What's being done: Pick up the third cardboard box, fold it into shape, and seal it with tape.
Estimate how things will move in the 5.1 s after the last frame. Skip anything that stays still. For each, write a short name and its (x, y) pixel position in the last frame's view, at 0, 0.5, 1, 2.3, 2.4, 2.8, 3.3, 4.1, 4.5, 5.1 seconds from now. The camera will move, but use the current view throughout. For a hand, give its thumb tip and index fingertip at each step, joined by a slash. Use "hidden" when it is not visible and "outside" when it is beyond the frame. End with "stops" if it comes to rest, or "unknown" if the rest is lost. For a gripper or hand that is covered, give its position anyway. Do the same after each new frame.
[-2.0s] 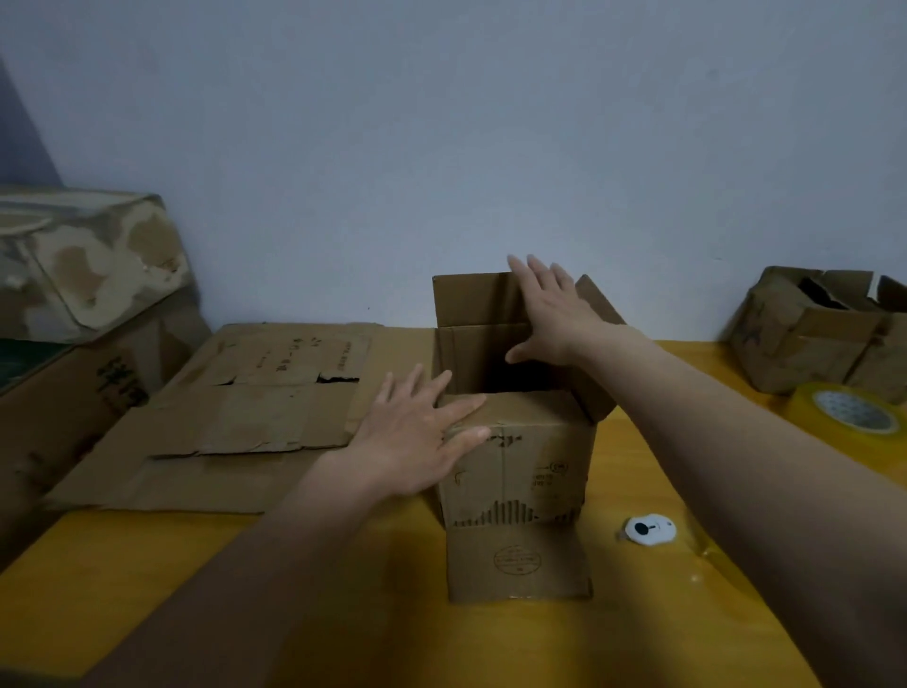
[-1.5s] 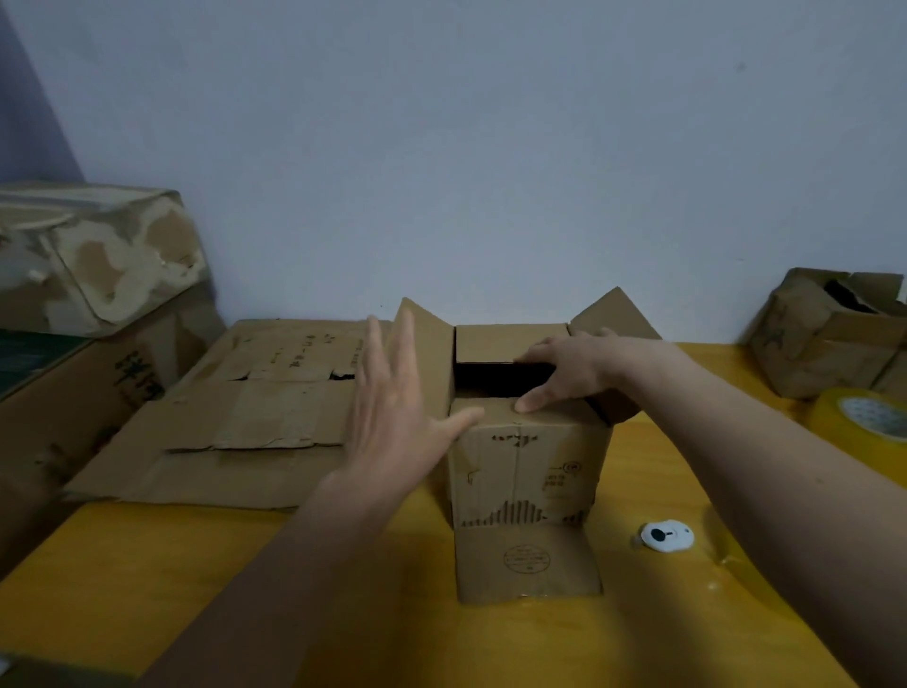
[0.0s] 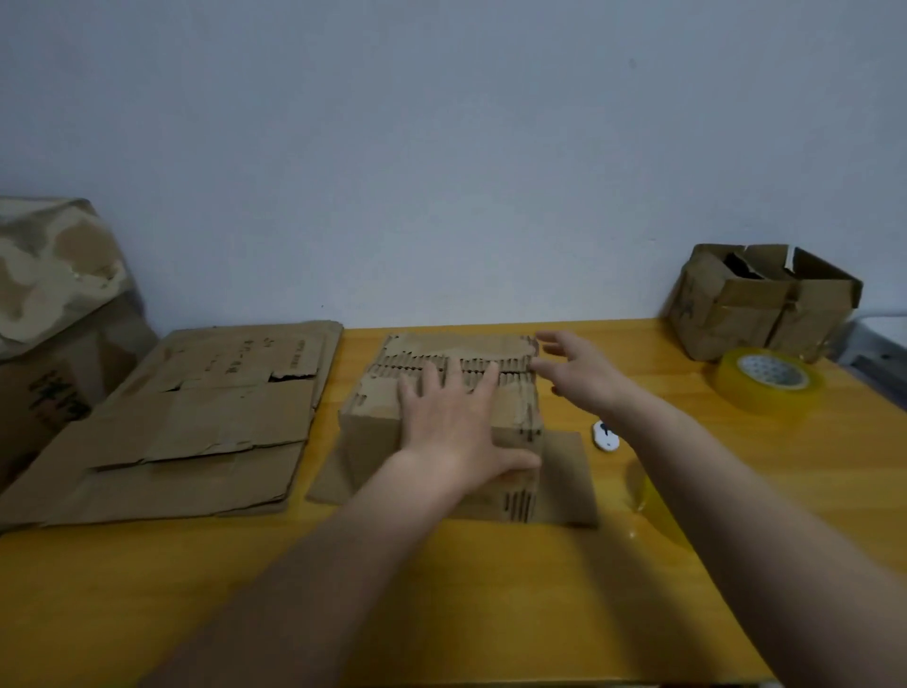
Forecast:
brown cardboard box with red print: (446, 426) (494, 434) (500, 425) (506, 428) (506, 428) (506, 428) (506, 428) (506, 427) (502, 427) (560, 492)
yellow tape roll with green core: (666, 511) (666, 511) (666, 511) (526, 341) (527, 320) (519, 311) (488, 323) (478, 323) (473, 322) (550, 313)
left hand: (542, 456)/(494, 354) (549, 441)/(513, 351) (567, 421)/(534, 343) (472, 332)/(471, 341) (462, 325)/(463, 336) (442, 332)/(451, 340) (378, 375)/(390, 367) (406, 398)/(383, 422) (476, 385)/(428, 329) (470, 383)/(457, 314)
right hand: (528, 360)/(532, 335) (551, 364)/(531, 344) (643, 451)/(654, 435) (540, 380)/(534, 315) (550, 340)/(559, 278) (540, 320)/(555, 283) (502, 325)/(517, 318) (501, 320)/(512, 311) (491, 324)/(505, 309) (578, 304)/(582, 294)

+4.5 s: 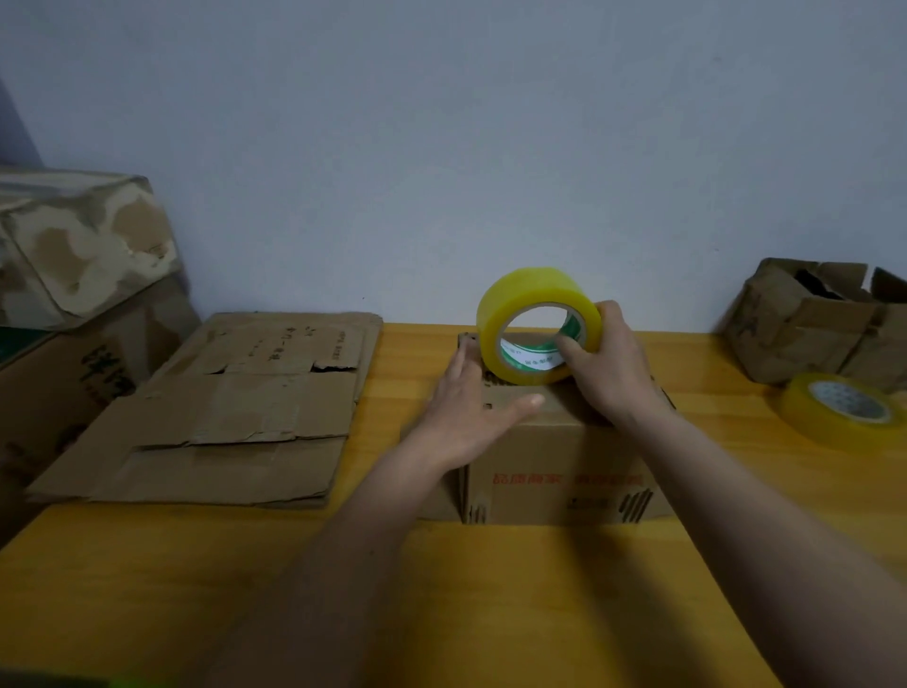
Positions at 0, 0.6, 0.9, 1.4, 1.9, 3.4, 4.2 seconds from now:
brown cardboard box with red print: (560, 440) (623, 515) (633, 514) (581, 486) (577, 453) (615, 448) (617, 441)
yellow tape roll with green core: (539, 326) (632, 322) (635, 323) (609, 326) (611, 323) (690, 331) (805, 370)
left hand: (543, 394)/(487, 331) (534, 391)/(524, 317) (626, 492)/(583, 352) (676, 590)/(650, 421) (696, 506)/(625, 391) (632, 462)/(570, 327) (635, 455)/(568, 334)
right hand: (560, 330)/(575, 315) (657, 315)/(660, 305) (652, 314)/(652, 307) (617, 312)/(615, 303) (608, 322)/(623, 317) (681, 331)/(679, 321) (806, 348)/(810, 331)

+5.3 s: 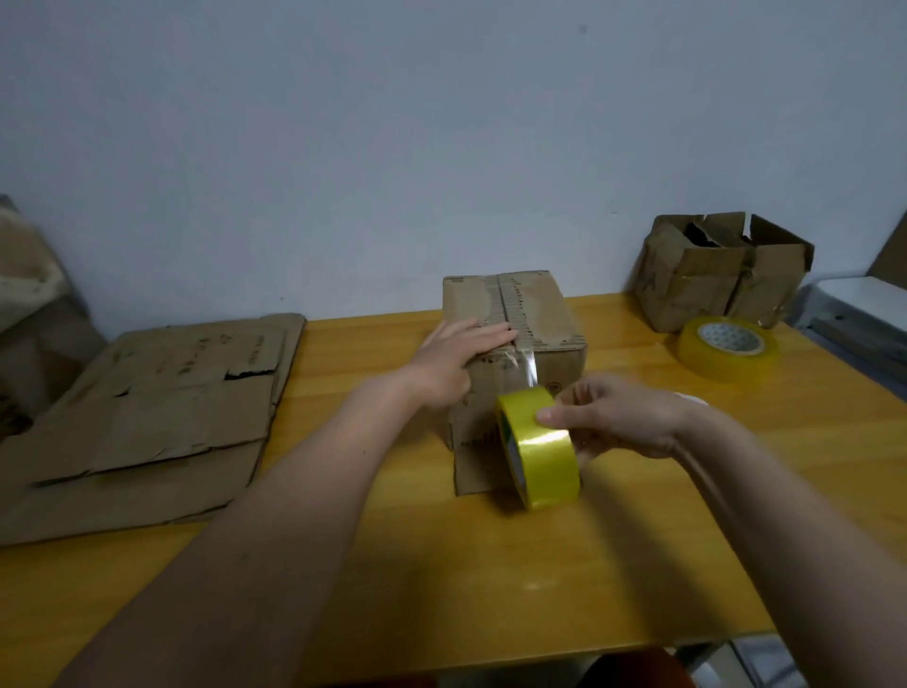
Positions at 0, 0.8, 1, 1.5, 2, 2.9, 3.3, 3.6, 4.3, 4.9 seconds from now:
yellow tape roll with green core: (537, 447) (521, 455) (520, 453) (522, 454) (523, 452) (522, 454) (519, 462) (530, 469) (524, 473) (656, 483)
small white box cutter: (692, 399) (621, 378) (604, 373) (560, 361) (533, 370) (618, 450) stops
left hand: (445, 370)/(515, 328) (534, 389)/(521, 314) (534, 388)/(523, 312) (529, 383)/(463, 289) (501, 388)/(507, 389) (501, 386)/(507, 389) (501, 399)/(502, 400) (521, 414)/(512, 407) (526, 422)/(521, 418) (498, 359)/(500, 304)
right hand: (537, 421)/(541, 442) (654, 422)/(663, 400) (655, 414)/(667, 416) (543, 366)/(533, 351) (529, 376)/(524, 361) (520, 358)/(532, 304) (530, 347)/(540, 317) (522, 394)/(534, 408) (530, 407)/(541, 421) (639, 494)/(653, 481)

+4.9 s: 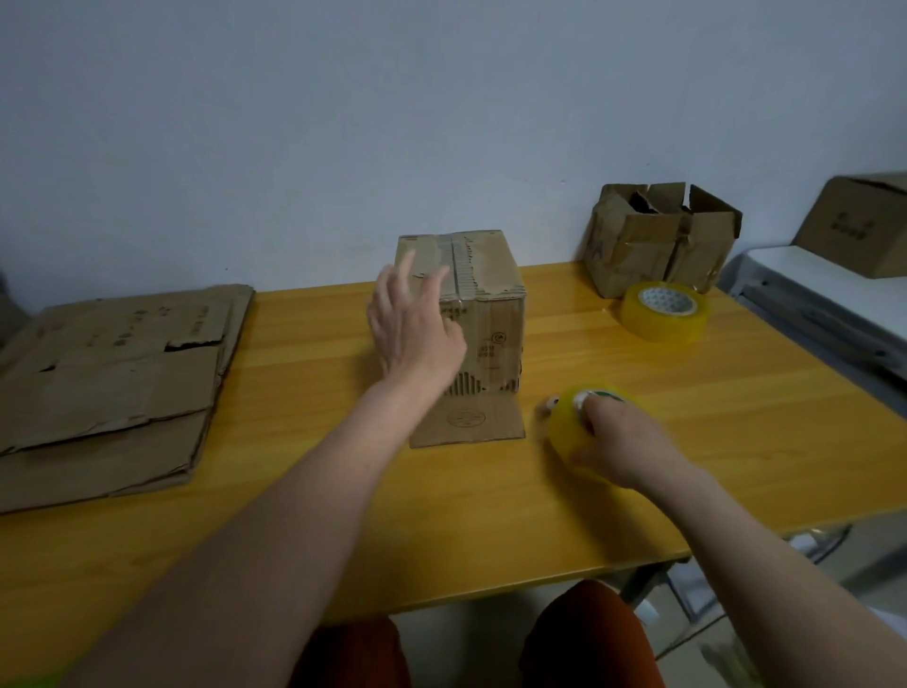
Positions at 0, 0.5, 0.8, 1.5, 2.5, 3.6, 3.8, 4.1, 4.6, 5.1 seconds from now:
brown cardboard box with red print: (465, 319) (436, 328) (408, 356) (410, 349) (425, 351) (419, 354) stops
yellow tape roll with green core: (592, 433) (602, 431) (602, 431) (602, 431) (602, 431) (602, 431) (602, 431) (606, 432) (543, 440) (507, 413)
left hand: (442, 319)/(443, 264) (400, 336)/(397, 291) (382, 370)/(373, 330) (423, 356)/(405, 328) (420, 360)/(412, 327) (412, 368)/(404, 327) (470, 430)/(485, 422) (489, 439)/(505, 416) (483, 437)/(492, 429) (429, 403)/(429, 414)
right hand: (576, 442)/(588, 429) (449, 330)/(465, 289) (397, 345)/(446, 315) (426, 328)/(397, 319) (363, 248)/(396, 267) (482, 379)/(487, 295) (567, 418)/(580, 380) (601, 470)/(599, 430) (542, 487)/(536, 439) (523, 449)/(547, 367)

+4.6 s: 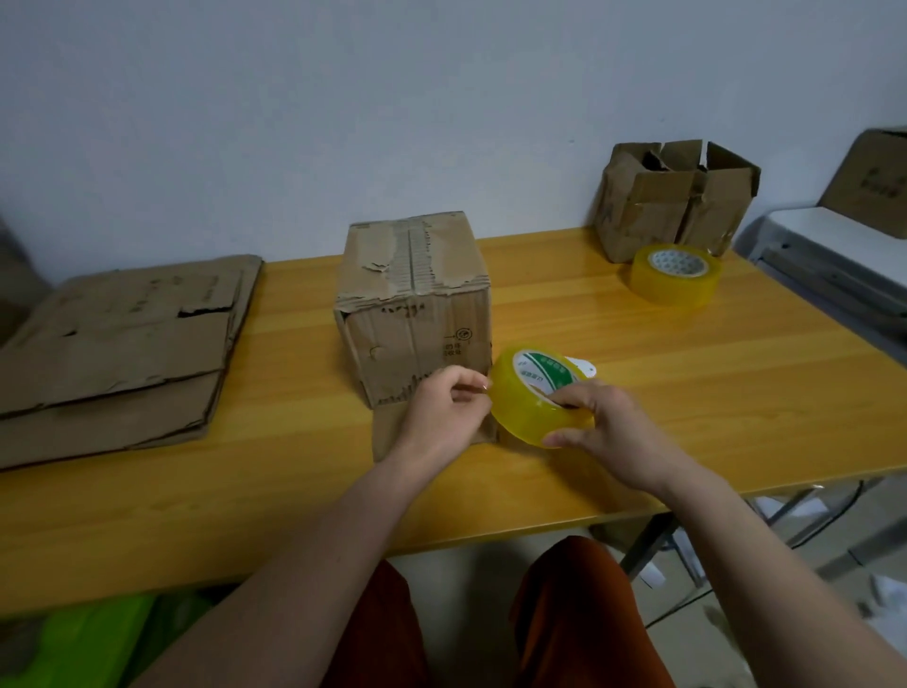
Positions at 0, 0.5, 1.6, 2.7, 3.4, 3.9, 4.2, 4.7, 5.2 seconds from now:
brown cardboard box with red print: (417, 315) (417, 315) (417, 315) (402, 305) (424, 277) (458, 279) stops
yellow tape roll with green core: (541, 396) (505, 368) (573, 291) (535, 294) (442, 346) (424, 354) (414, 352) (409, 342) (418, 373)
small white box cutter: (582, 369) (582, 369) (582, 369) (582, 369) (567, 369) (555, 369) (501, 287) (420, 245) (420, 236)
left hand: (482, 393)/(491, 384) (427, 357)/(426, 367) (308, 285)/(313, 302) (317, 288)/(313, 290) (420, 279)/(366, 257) (420, 287)/(392, 243) (417, 285)/(403, 241) (410, 294)/(384, 280) (437, 337)/(406, 319)
right hand: (539, 439)/(534, 395) (519, 401)/(543, 319) (612, 296)/(605, 224) (568, 300)/(568, 250) (457, 325)/(438, 318) (555, 370)/(548, 359) (489, 302)/(483, 277) (396, 257)/(410, 241) (400, 245)/(415, 250)

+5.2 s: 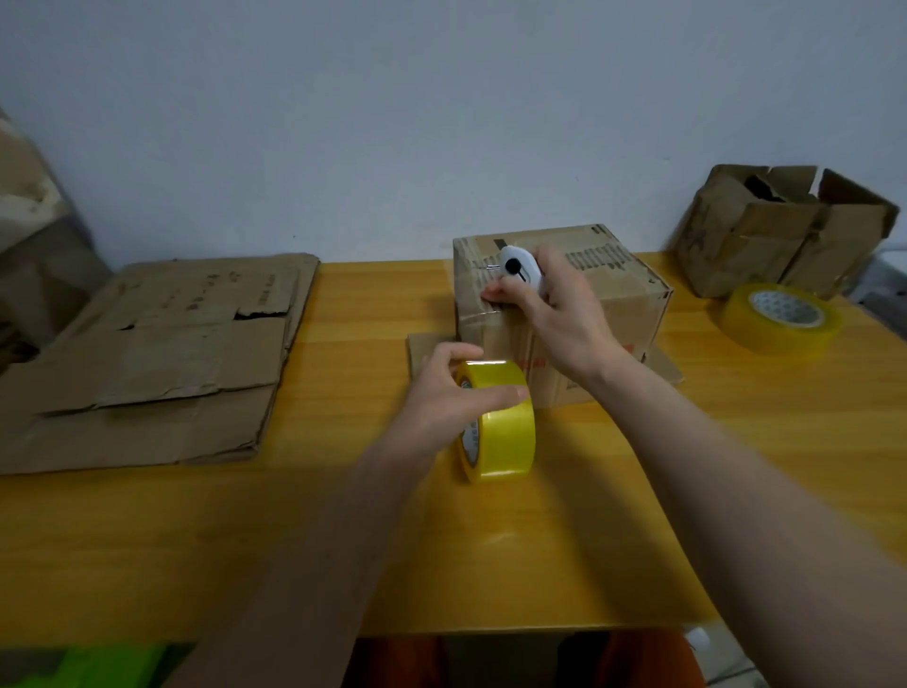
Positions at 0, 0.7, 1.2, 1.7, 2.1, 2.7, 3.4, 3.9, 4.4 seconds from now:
brown cardboard box with red print: (560, 315) (568, 311) (568, 311) (569, 309) (555, 311) (494, 303) stops
yellow tape roll with green core: (496, 420) (496, 421) (493, 424) (486, 427) (472, 434) (462, 438) (477, 446) (480, 450) (495, 450)
small white box cutter: (520, 270) (520, 343) (569, 406) (567, 440) stops
left hand: (530, 388)/(487, 356) (460, 333)/(477, 341) (462, 331)/(479, 342) (459, 331)/(476, 344) (438, 331)/(447, 308) (432, 346)/(411, 320) (489, 424)/(411, 330) (488, 410)/(463, 381) (475, 392)/(478, 389)
right hand: (496, 277)/(510, 283) (522, 351)/(518, 330) (562, 408)/(573, 395) (486, 323)/(478, 298) (503, 307)/(480, 261) (512, 360)/(503, 347) (475, 399)/(489, 408) (486, 391)/(490, 404) (499, 392)/(491, 378)

